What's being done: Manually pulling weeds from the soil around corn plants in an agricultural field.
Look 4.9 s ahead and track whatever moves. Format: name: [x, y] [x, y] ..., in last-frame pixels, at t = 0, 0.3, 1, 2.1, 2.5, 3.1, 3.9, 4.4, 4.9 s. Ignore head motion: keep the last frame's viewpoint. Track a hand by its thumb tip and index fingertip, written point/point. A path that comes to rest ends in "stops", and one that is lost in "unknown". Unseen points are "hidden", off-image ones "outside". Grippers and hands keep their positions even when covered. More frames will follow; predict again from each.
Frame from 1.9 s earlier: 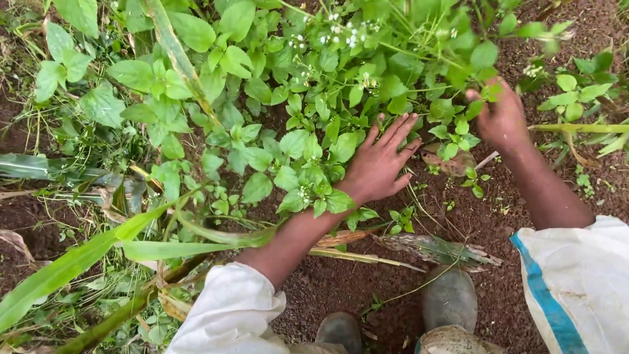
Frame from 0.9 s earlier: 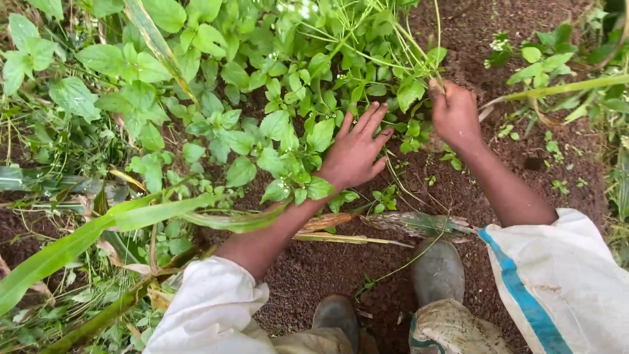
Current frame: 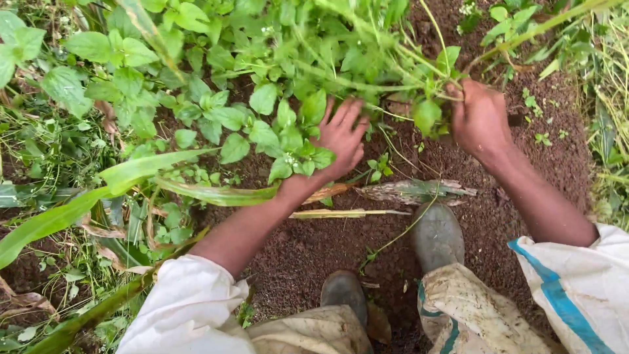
long-stemmed weed with white flowers: [388, 54] [445, 85] [348, 166] [370, 195] stops
small bunch of leafy weeds: [408, 78] [408, 78] [408, 78] [421, 72] [400, 65] [395, 69] [358, 98] [359, 103] [396, 86]
broad-leaved weed with a curved stem: [290, 113] [290, 113] [290, 113] [290, 113] [290, 113] [261, 119] [253, 125] [253, 119] [256, 132]
left hand: [358, 118]/[371, 114] [384, 171]/[387, 144] [384, 199]/[372, 170] [395, 129]/[397, 95] [388, 125]/[356, 92] [350, 138]/[343, 142] [350, 142]/[343, 147] [365, 136]/[344, 122] [354, 148]/[346, 134]
right hand: [459, 88]/[451, 104] [517, 112]/[510, 126] [440, 179]/[433, 167] [441, 88]/[438, 91] [401, 96]/[402, 72] [414, 87]/[405, 96] [379, 111]/[369, 109] [382, 111]/[380, 116] [440, 104]/[439, 109]

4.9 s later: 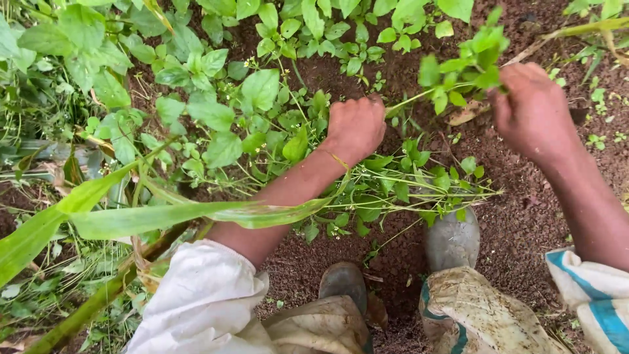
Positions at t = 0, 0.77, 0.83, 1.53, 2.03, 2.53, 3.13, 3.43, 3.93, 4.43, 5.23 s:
long-stemmed weed with white flowers: [391, 192] [391, 192] [391, 192] [391, 192] [391, 192] [391, 253] [364, 231] stops
small bunch of leafy weeds: [462, 71] [389, 103] [387, 99] [427, 76] [349, 157] [369, 203] [341, 203] stops
broad-leaved weed with a curved stem: [265, 113] [262, 118] [261, 118] [268, 125] [269, 139] [263, 220] hidden hidden hidden [236, 241] [236, 241]
bushy weed clump with soil-covered roots: hidden hidden hidden hidden [320, 152] [320, 152] [320, 152] [320, 152] [311, 126] [278, 143] [278, 143]
left hand: [376, 128]/[368, 109] [369, 128]/[356, 137] [368, 128]/[356, 137] [396, 176]/[373, 187] [364, 195]/[363, 217] [366, 256]/[345, 257] [329, 154]/[317, 114] [302, 154]/[283, 114] [318, 159]/[302, 123] [162, 108]/[138, 105] [113, 103]/[102, 104]
right hand: [497, 89]/[493, 95] [410, 117]/[407, 109] [411, 115]/[407, 110] [447, 104]/[440, 98] [379, 160]/[376, 157] [410, 229]/[403, 229] [374, 133]/[369, 97] [339, 143]/[324, 117] [339, 125]/[330, 118] [349, 132]/[341, 133] [326, 134]/[294, 89]

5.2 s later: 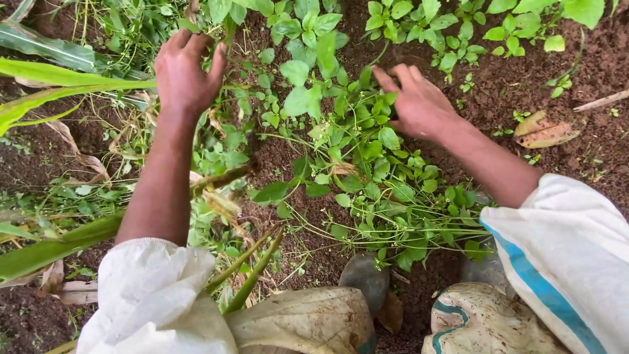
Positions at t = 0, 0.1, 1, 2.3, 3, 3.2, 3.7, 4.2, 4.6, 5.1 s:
long-stemmed weed with white flowers: [405, 226] [405, 226] [405, 226] [405, 226] [405, 226] [405, 226] [405, 226] [405, 226] [405, 226] [385, 251]
bushy weed clump with soil-covered roots: [349, 113] [341, 103] [393, 78] [447, 102] [492, 99] [406, 122] [395, 131] [377, 183] [376, 178] [358, 243]
left hand: [222, 46]/[212, 44] [223, 47]/[213, 45] [231, 51]/[223, 52] [238, 40]/[229, 43] [238, 44]/[229, 48] [238, 43]/[229, 50] [242, 44]/[233, 48] [244, 48]/[234, 50] stops
right hand: [394, 122]/[376, 72] [390, 106]/[368, 85] [394, 80]/[390, 86] [441, 107]/[442, 107] [447, 120]/[446, 113] [452, 128]/[448, 121] [467, 142]/[460, 127] [421, 141]/[398, 117] [396, 149]/[387, 143] [376, 229]/[393, 243]

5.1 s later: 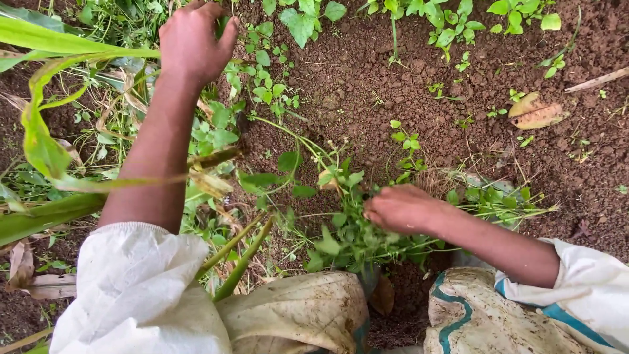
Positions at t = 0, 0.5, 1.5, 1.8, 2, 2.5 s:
bushy weed clump with soil-covered roots: [354, 226] [366, 201] stops
small low-growing weed sprig: [268, 88] [268, 88] [268, 88] [268, 88] [256, 81] [248, 76]
left hand: [236, 20]/[226, 22] [236, 22]/[224, 19] [217, 54]/[216, 55] [223, 60]/[232, 68] [232, 70]/[238, 79] [197, 83]/[215, 45]
right hand: [373, 213]/[390, 226] [381, 128]/[405, 115] [344, 87]/[342, 75] [287, 113]/[264, 37] [272, 101]/[256, 59] [288, 76]/[272, 70]

